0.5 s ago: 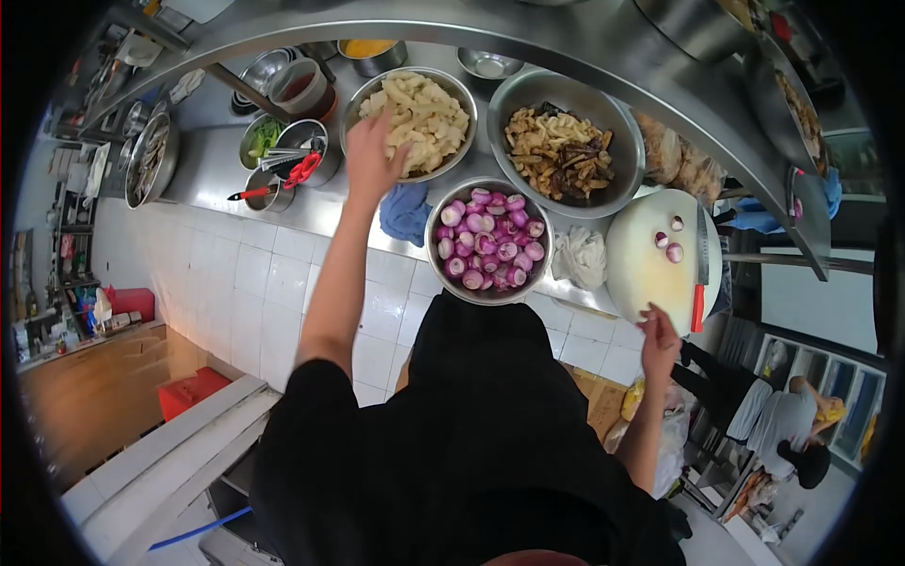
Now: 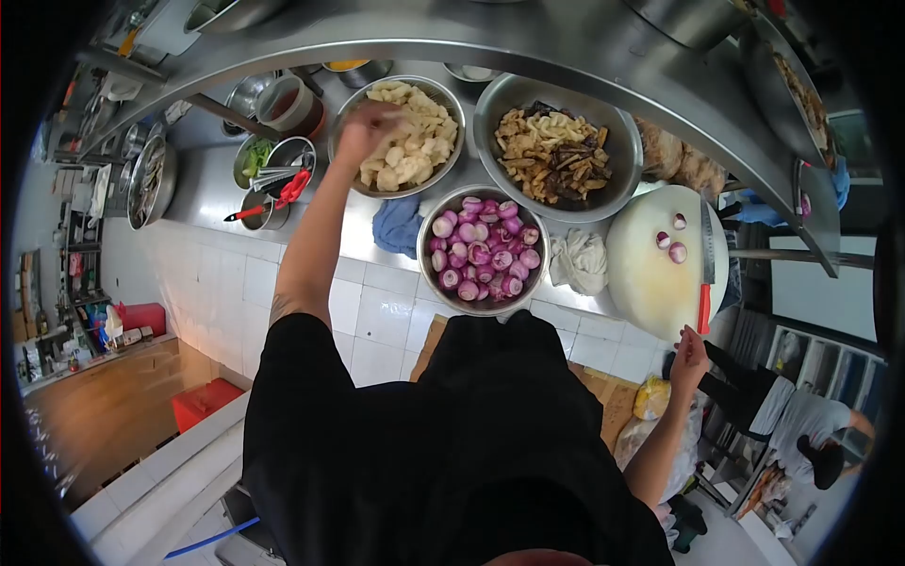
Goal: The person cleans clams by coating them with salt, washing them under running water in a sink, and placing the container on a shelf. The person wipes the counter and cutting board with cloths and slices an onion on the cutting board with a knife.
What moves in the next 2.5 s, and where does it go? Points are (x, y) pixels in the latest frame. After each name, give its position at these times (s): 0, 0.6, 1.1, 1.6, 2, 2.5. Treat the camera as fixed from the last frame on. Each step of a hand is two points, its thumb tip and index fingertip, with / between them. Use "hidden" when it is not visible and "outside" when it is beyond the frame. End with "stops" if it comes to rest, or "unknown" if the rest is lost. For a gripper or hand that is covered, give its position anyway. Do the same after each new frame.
red-handled kitchen knife: (706, 266) (706, 266) (716, 254) (724, 288) (726, 302) (720, 308)
handful of pale yellow food slices: hidden (363, 108) (629, 219) (700, 269) (703, 280) (687, 277)
left hand: (402, 123)/(400, 106) (377, 106)/(366, 95) (628, 204)/(620, 193) (705, 279)/(703, 258) (694, 298)/(698, 269) (683, 307)/(692, 290)
right hand: (688, 334)/(689, 327) (703, 326)/(704, 317) (711, 297)/(727, 282) (720, 330)/(723, 312) (724, 344)/(725, 334) (724, 351)/(724, 342)

